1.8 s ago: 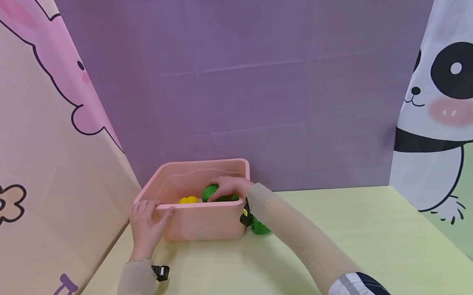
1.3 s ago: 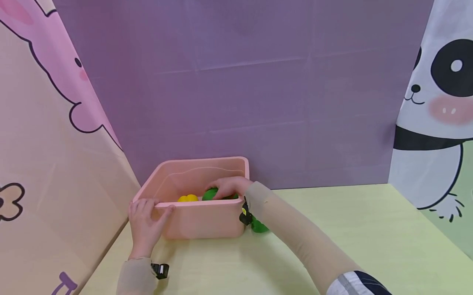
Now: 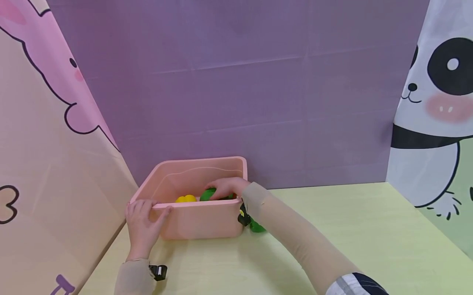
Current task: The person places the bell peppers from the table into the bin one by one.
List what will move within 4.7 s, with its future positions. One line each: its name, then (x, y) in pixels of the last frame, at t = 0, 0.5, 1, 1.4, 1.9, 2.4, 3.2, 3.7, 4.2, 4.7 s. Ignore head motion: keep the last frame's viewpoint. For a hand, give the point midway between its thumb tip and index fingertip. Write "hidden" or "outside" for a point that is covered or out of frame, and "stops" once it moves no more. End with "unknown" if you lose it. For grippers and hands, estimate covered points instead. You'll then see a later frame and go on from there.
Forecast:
right hand: (199, 197) (200, 193) (203, 188) (204, 190) (197, 191) (197, 193) (201, 175) (237, 160) (256, 189) (250, 205)

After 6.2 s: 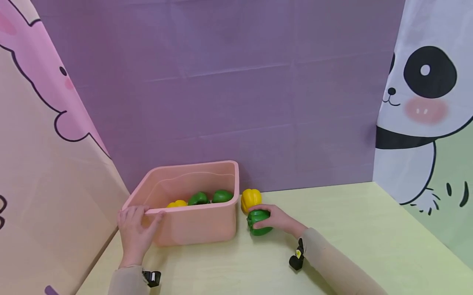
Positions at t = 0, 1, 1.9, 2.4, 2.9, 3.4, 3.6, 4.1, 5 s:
green bell pepper: (260, 222) (275, 221) (277, 221) (277, 220) stops
right hand: (244, 216) (260, 214) (262, 213) (263, 213) (264, 213) (264, 214) (264, 213) stops

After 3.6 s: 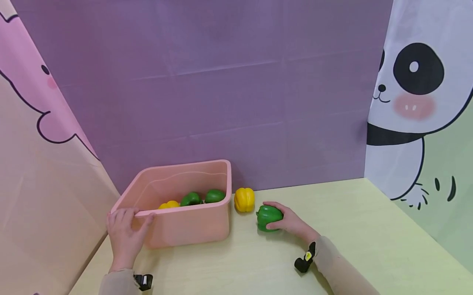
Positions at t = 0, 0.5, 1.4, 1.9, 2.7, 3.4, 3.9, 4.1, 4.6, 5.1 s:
green bell pepper: (270, 218) (270, 216) (271, 216) (273, 214) (273, 206) (274, 200) (276, 199) (276, 199) (274, 194) (270, 186)
right hand: (257, 212) (258, 210) (260, 209) (260, 206) (262, 200) (264, 195) (264, 193) (264, 192) (263, 188) (258, 181)

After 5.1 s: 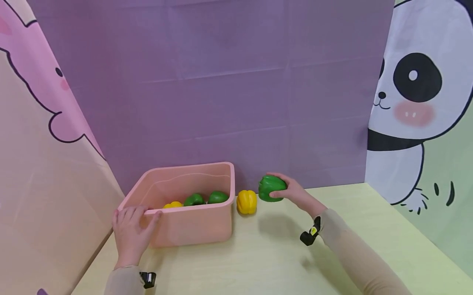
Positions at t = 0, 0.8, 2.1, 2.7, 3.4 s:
green bell pepper: (272, 188) (266, 181) (257, 171) (249, 168) (242, 169)
right hand: (261, 183) (254, 176) (246, 167) (237, 163) (231, 164)

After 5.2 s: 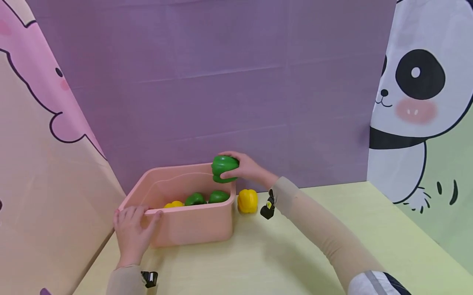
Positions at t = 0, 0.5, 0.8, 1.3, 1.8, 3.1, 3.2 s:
green bell pepper: (225, 169) (222, 168) (217, 170) (210, 177) (202, 181) (200, 193) (200, 193)
right hand: (214, 165) (210, 165) (206, 168) (198, 175) (191, 180) (190, 193) (190, 194)

